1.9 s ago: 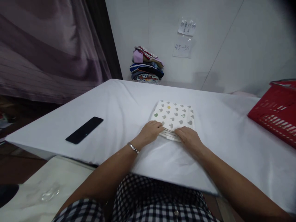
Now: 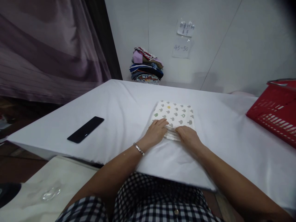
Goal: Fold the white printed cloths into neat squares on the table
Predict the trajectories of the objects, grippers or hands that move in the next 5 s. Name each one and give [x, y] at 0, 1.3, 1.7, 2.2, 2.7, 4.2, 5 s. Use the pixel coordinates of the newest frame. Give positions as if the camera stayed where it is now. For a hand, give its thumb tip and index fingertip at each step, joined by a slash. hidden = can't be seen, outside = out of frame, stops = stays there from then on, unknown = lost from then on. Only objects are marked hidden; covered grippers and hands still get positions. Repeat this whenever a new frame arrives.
folded white printed cloth stack: [174, 118] [174, 118] [174, 118] [173, 118] [173, 119] [172, 121] [162, 112]
left hand: [165, 130]/[166, 133] [165, 130]/[164, 132] [165, 131]/[164, 132] [164, 134]/[165, 133] [165, 131]/[162, 133] [156, 113]/[151, 106] [174, 134]/[172, 124]
right hand: [180, 133]/[176, 134] [176, 134]/[174, 132] [177, 136]/[174, 135] [177, 138]/[174, 135] [176, 140]/[173, 138] [184, 114]/[193, 111] [186, 114]/[184, 108]

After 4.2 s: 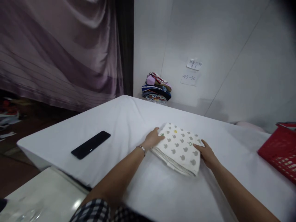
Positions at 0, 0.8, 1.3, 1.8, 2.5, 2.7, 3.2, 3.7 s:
folded white printed cloth stack: [179, 147] [170, 136] [170, 136] [171, 137] [174, 139] stops
left hand: [164, 136]/[159, 128] [181, 165]/[180, 152] [175, 160]/[179, 153] [175, 162]/[178, 155] [173, 161]/[174, 158] [156, 147]/[157, 147] [154, 143]/[152, 148] [160, 143]/[153, 148]
right hand: [192, 143]/[201, 139] [194, 141]/[192, 134] [196, 140]/[191, 134] [196, 141]/[191, 135] [181, 146]/[177, 140] [179, 147]/[175, 142] [164, 158]/[161, 153] [166, 155]/[163, 153]

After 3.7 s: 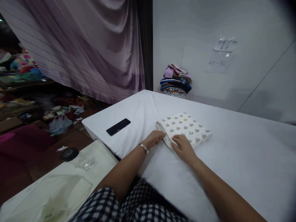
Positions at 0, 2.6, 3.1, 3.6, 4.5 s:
left hand: [168, 132]/[162, 136] [164, 124]/[162, 128] [162, 126]/[160, 128] unknown
right hand: [173, 143]/[170, 141] [171, 143]/[168, 141] [169, 145]/[168, 142] [170, 150]/[167, 141] [169, 151]/[167, 142]

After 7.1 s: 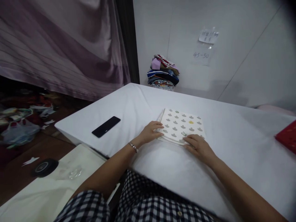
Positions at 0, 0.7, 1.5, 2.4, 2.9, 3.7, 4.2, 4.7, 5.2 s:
left hand: [163, 133]/[164, 129] [162, 138]/[165, 138] [164, 137]/[165, 136] [164, 136]/[164, 135] [175, 140]/[175, 140] [173, 140]/[173, 141] [174, 142]/[174, 141] stops

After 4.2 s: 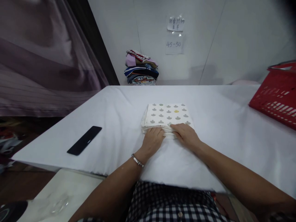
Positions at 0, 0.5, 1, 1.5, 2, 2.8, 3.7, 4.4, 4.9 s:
left hand: [164, 135]/[163, 135] [164, 135]/[163, 137] [164, 135]/[164, 137] [164, 135]/[165, 134] [163, 135]/[163, 136] [156, 132]/[158, 131] [154, 135]/[156, 132] [161, 132]/[163, 130] [168, 136]/[169, 138]
right hand: [176, 132]/[170, 127] [176, 133]/[171, 132] [175, 132]/[173, 127] [176, 136]/[172, 131] [182, 129]/[176, 126] [182, 138]/[173, 133] [184, 134]/[174, 129] [183, 135]/[176, 128] [182, 132]/[179, 128]

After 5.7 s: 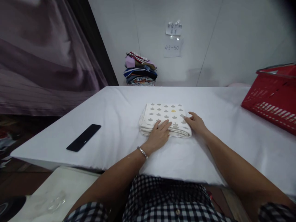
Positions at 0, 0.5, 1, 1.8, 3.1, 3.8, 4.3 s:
left hand: [169, 134]/[169, 133] [174, 134]/[176, 133] [174, 134]/[174, 136] [173, 134]/[174, 134] [148, 135]/[151, 134] [144, 136]/[147, 135] [139, 138]/[143, 135]
right hand: [184, 117]/[187, 113] [179, 112]/[183, 106] unknown

